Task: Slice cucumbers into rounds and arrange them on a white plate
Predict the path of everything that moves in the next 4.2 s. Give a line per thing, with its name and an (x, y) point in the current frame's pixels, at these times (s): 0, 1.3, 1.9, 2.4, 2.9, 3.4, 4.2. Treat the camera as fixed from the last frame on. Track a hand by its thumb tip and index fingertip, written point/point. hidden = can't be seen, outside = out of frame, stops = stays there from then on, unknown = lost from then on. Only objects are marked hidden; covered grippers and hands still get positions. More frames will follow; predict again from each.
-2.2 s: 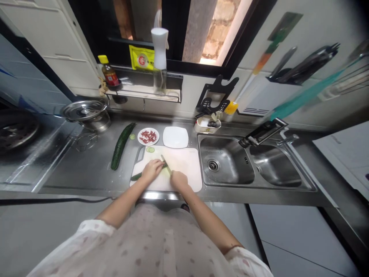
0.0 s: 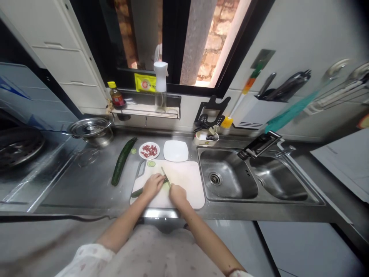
kitchen knife with black handle: (170, 184) (170, 184) (179, 189) (179, 193) (178, 196) (179, 194) (181, 193)
thin round cucumber slice: hidden hidden hidden (168, 186) (165, 188) (157, 172) (154, 163)
left hand: (164, 180)/(166, 179) (164, 180)/(166, 179) (163, 179)/(165, 176) (162, 173)/(163, 171) (167, 191)/(166, 188) (156, 171)/(155, 171) (152, 163)/(153, 163)
right hand: (174, 188)/(171, 189) (175, 190)/(172, 190) (182, 193)/(181, 195) (185, 197)/(183, 189) (183, 200)/(180, 192) (187, 199)/(184, 191) (190, 200)/(186, 192)

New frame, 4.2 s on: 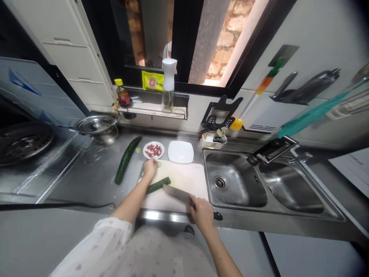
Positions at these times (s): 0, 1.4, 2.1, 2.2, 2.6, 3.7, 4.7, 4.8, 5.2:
kitchen knife with black handle: (185, 197) (176, 186) (175, 187) (176, 188) (178, 193) (177, 192) (175, 190) (175, 188) (176, 193)
left hand: (156, 164)/(157, 163) (167, 182)/(169, 179) stops
right hand: (193, 205)/(190, 196) (181, 191)/(180, 193) (180, 194)/(179, 195) (181, 195)/(179, 197) (184, 200)/(181, 201) (182, 200)/(180, 200) (181, 197)/(178, 196) (180, 195)/(177, 195) (182, 201)/(180, 201)

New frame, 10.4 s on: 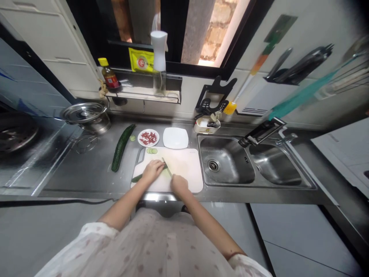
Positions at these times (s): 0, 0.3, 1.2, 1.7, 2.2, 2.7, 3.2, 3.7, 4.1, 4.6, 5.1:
kitchen knife with black handle: (171, 173) (169, 171) (171, 173) (176, 182) (180, 178) (184, 175) (184, 177) (184, 174) stops
thin round cucumber slice: hidden hidden hidden hidden hidden (171, 168) (171, 170) (158, 155) (157, 151) stops
left hand: (164, 166)/(166, 165) (164, 166)/(166, 165) (164, 166)/(166, 165) (164, 166)/(166, 165) (161, 163)/(162, 161) (170, 169)/(170, 164) (168, 168)/(169, 168) (157, 155)/(157, 154) (155, 150)/(156, 149) (157, 153)/(158, 153) (156, 155)/(157, 154)
right hand: (175, 180)/(173, 180) (174, 178)/(172, 178) (175, 180)/(173, 180) (181, 189)/(179, 189) (187, 184)/(185, 182) (189, 181)/(188, 172) (190, 183)/(188, 174) stops

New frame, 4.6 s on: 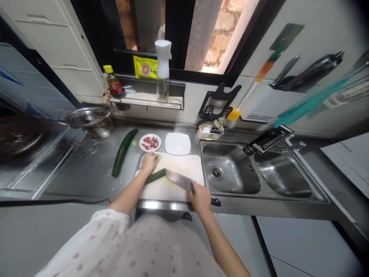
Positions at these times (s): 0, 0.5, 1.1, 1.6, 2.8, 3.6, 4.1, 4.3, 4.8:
kitchen knife with black handle: (186, 182) (185, 182) (179, 175) (173, 175) (172, 177) (173, 182) stops
left hand: (158, 159)/(159, 159) (156, 161)/(158, 160) (160, 170)/(161, 170) (163, 172)/(165, 170) stops
right hand: (193, 191)/(192, 182) (192, 189)/(190, 183) (183, 181)/(183, 184) (177, 181)/(177, 185) (176, 184)/(175, 186) (178, 188)/(177, 188) stops

